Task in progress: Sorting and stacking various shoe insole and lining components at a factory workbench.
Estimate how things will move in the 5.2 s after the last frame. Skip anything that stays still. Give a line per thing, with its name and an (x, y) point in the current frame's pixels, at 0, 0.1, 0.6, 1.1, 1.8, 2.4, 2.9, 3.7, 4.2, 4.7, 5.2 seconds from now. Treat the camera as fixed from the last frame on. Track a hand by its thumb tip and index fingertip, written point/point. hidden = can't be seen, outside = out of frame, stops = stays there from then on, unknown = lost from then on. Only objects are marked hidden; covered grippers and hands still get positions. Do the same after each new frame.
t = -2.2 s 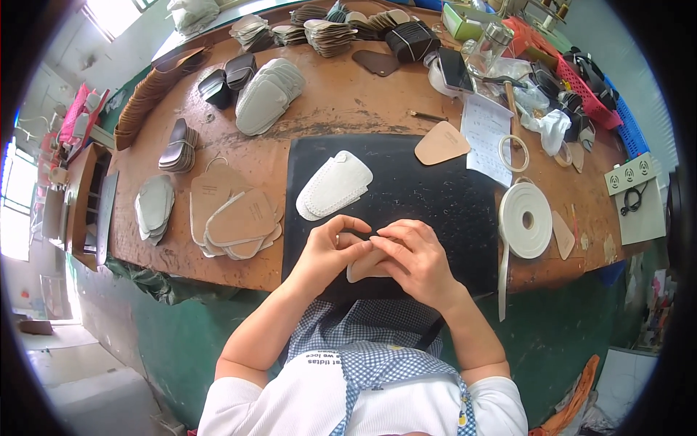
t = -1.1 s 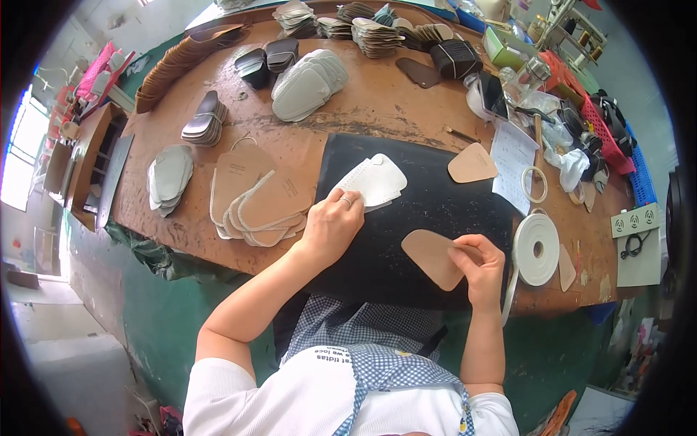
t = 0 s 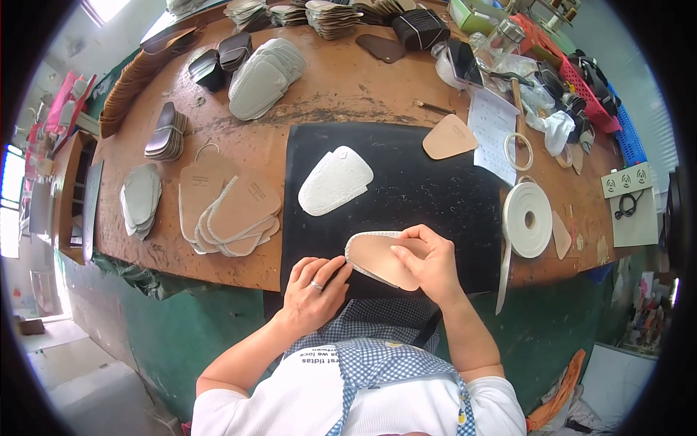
tan leather piece: (388, 259) (389, 260) (387, 258) (360, 244) (240, 207) stops
white lining piece: (365, 237) (368, 236) (390, 233) (367, 226) hidden hidden hidden hidden hidden hidden hidden
white lining piece: (334, 181) (334, 181) (334, 181) (334, 181) (338, 183) (416, 212) (416, 212) (380, 237) (364, 228) (368, 225) (347, 239)
tan leather piece: (449, 138) (449, 138) (449, 138) (449, 138) (452, 178) (417, 252) (436, 221) (443, 235) (383, 244) stops
tan leather piece: hidden hidden hidden hidden hidden (427, 262) (565, 228) (560, 237) stops
left hand: (339, 288)/(349, 267) (339, 288)/(350, 267) (371, 283)/(376, 250) (330, 242)/(331, 220) (330, 214)/(335, 207) (420, 242)/(410, 242) (407, 234)/(400, 232) (348, 265)/(366, 241) (339, 282)/(347, 264) (338, 286)/(347, 267) (409, 289)/(401, 224)
right hand: (393, 250)/(398, 241) (394, 249)/(399, 241) (408, 251)/(417, 242) (401, 232)/(407, 225) (469, 170)/(482, 169) (414, 268)/(430, 224) (574, 237)/(572, 233) (458, 221)/(456, 214) (389, 234)/(395, 224) (395, 234)/(402, 220) (407, 227)/(410, 212)

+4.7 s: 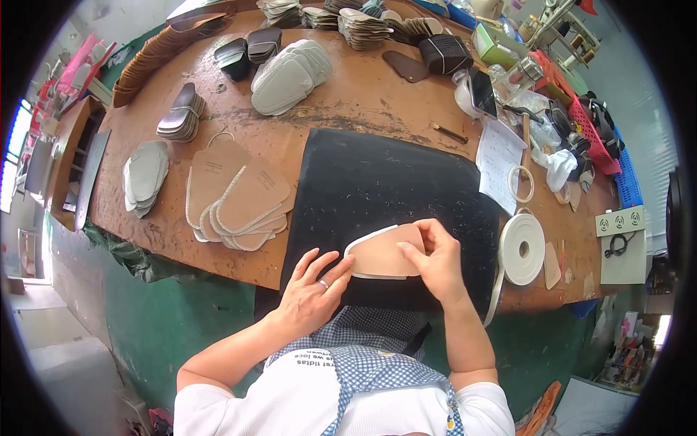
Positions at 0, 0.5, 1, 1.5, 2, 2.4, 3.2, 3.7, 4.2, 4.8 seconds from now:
stack of tan leather pieces with white linings: (237, 196) (237, 196) (237, 196) (245, 197) (248, 193) (254, 205) (241, 205) (256, 204) (245, 237) (245, 245)
white lining piece: (371, 235) (349, 246) (295, 253) (259, 222) hidden hidden hidden hidden hidden hidden
tan leather piece: (386, 253) (389, 253) (304, 230) (275, 216) (259, 201) (272, 225) hidden hidden hidden hidden
left hand: (335, 291)/(347, 274) (404, 301)/(404, 237) (182, 166)/(169, 161) (223, 185)/(211, 183) (230, 170)/(214, 172) (247, 215)/(220, 176) (256, 237)/(194, 183) (260, 237)/(223, 170) (236, 240)/(239, 213) (239, 269)/(231, 211)
right hand: (397, 246)/(405, 234) (409, 242)/(414, 228) (325, 203)/(312, 177) (270, 211)/(278, 160) (254, 193)/(260, 145) (256, 213)/(252, 171) (254, 230)/(250, 170) (269, 227)/(253, 158) (268, 149)/(273, 173) (271, 278)/(267, 186)

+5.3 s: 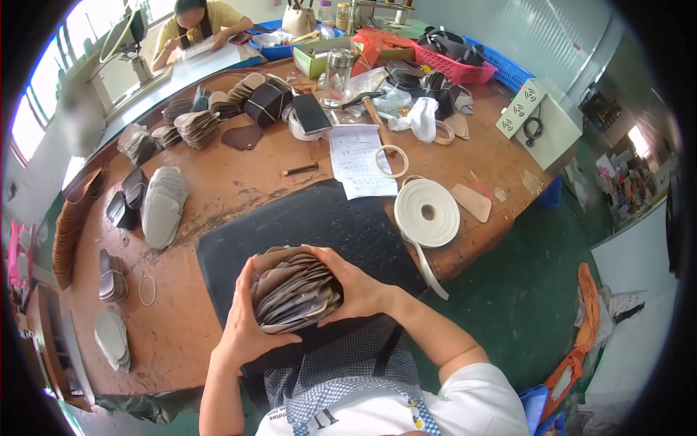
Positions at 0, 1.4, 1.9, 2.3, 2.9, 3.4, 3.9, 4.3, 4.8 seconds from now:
stack of tan leather pieces with white linings: (294, 291) (309, 244) (255, 281) (290, 287) (268, 297) (266, 297) (284, 289) (286, 280) (265, 278)
tan leather piece: (472, 203) (472, 203) (472, 203) (465, 199) (468, 195) (470, 190) (453, 170) (459, 180) (459, 180)
left hand: (292, 338)/(249, 258) (294, 307)/(258, 249) (242, 308)/(248, 263) (295, 314)/(292, 280) (264, 321)/(246, 282) (262, 324)/(247, 283) (290, 316)/(273, 276) (302, 317)/(250, 256) (227, 297)/(219, 259)
right hand: (316, 322)/(301, 243) (324, 275)/(329, 236) (419, 224)/(422, 206) (465, 208)/(469, 204) (471, 203)/(471, 196) (471, 203)/(471, 200) (448, 182)/(452, 165) (313, 315)/(296, 232) (286, 299)/(262, 243)

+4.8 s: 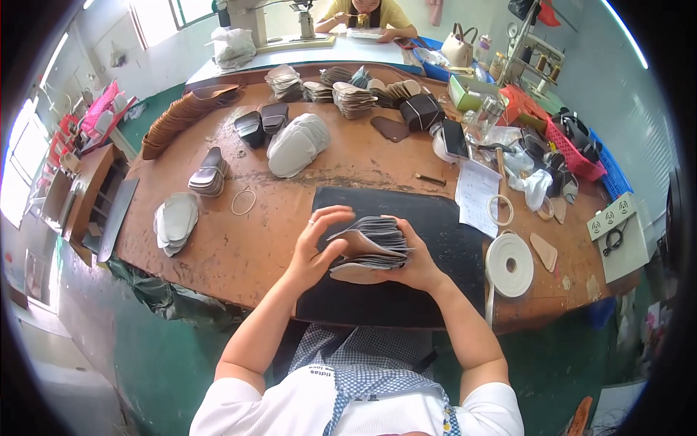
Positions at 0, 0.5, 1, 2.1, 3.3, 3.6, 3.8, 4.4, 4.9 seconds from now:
stack of tan leather pieces with white linings: (368, 247) (366, 240) (373, 248) (364, 253) (378, 270) (399, 255) (396, 226) (407, 266) (409, 203)
thin rubber band: (244, 202) (244, 202) (244, 202) (241, 203) (361, 222) (338, 248) (346, 234) (376, 274) (390, 248)
left hand: (340, 242)/(346, 210) (274, 194)/(267, 185) (342, 241)/(349, 222) (278, 200)/(268, 188) (361, 234)/(367, 203) (323, 270)/(322, 259) (288, 239)/(288, 205) (352, 273)/(367, 249) (227, 156)/(388, 110)
right hand: (374, 274)/(383, 219) (370, 265)/(379, 218) (376, 278)/(382, 223) (364, 279)/(377, 230) (375, 289)/(388, 225) (405, 269)/(394, 233) (401, 233)/(398, 217) (418, 292)/(407, 240) (420, 238)/(411, 212)

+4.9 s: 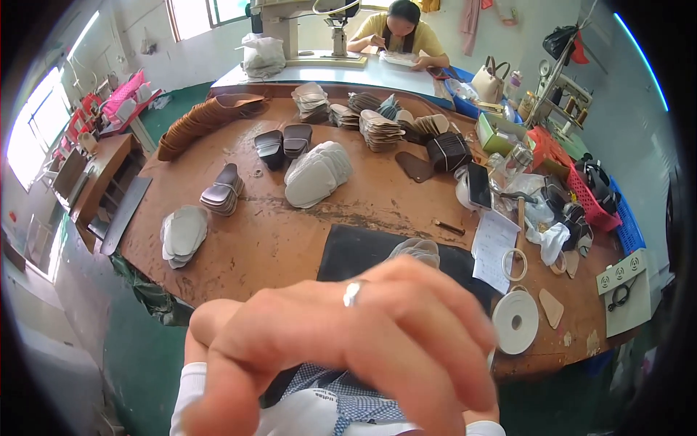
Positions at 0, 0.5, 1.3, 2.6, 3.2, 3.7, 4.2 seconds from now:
stack of tan leather pieces with white linings: (415, 253) (404, 280) (405, 277) (380, 278) (306, 120) (316, 125) (316, 125)
thin rubber band: (391, 302) (403, 277) (400, 275) (376, 277) hidden hidden hidden
left hand: (214, 297)/(416, 224) outside (87, 392)/outside (382, 288)/(373, 251) (308, 134)/(291, 130) (300, 188)/(273, 168) (294, 180)/(277, 164)
right hand: (422, 290)/(415, 260) (422, 285)/(413, 263) (423, 282)/(414, 261) (408, 282)/(401, 261) (393, 292)/(389, 284) (394, 292)/(392, 288) (386, 287)/(385, 283)

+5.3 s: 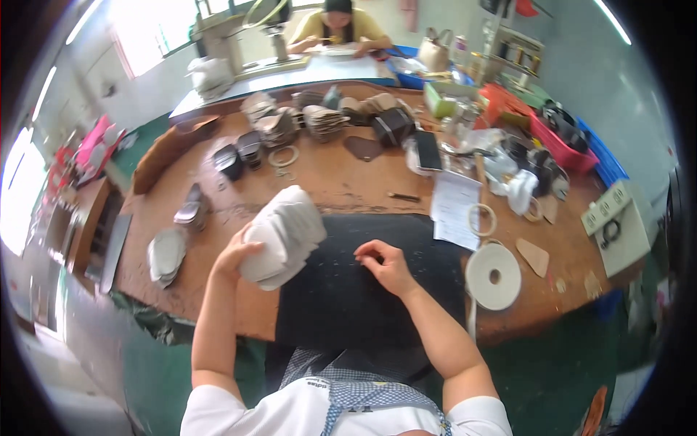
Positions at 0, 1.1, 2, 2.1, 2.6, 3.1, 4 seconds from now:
stack of white lining pieces: (282, 237) (309, 244) stops
stack of dark brown leather pieces: (192, 208) (192, 208) (255, 235) (298, 254) (371, 287) (377, 290) (371, 309)
pale rubber band: (191, 203) (191, 203) (252, 251) (289, 270) (370, 286) (377, 289) (367, 310)
left hand: (261, 247)/(271, 220) (324, 193)/(311, 173) (283, 262)/(250, 224) (323, 285)/(287, 237) (357, 314)/(354, 287) (361, 318)/(356, 293) (370, 349)/(341, 317)
right hand: (362, 256)/(357, 253) (377, 262)/(375, 262) (323, 313)/(324, 268) (308, 333)/(327, 268) (392, 320)/(386, 293) (396, 321)/(386, 298) (390, 328)/(375, 302)

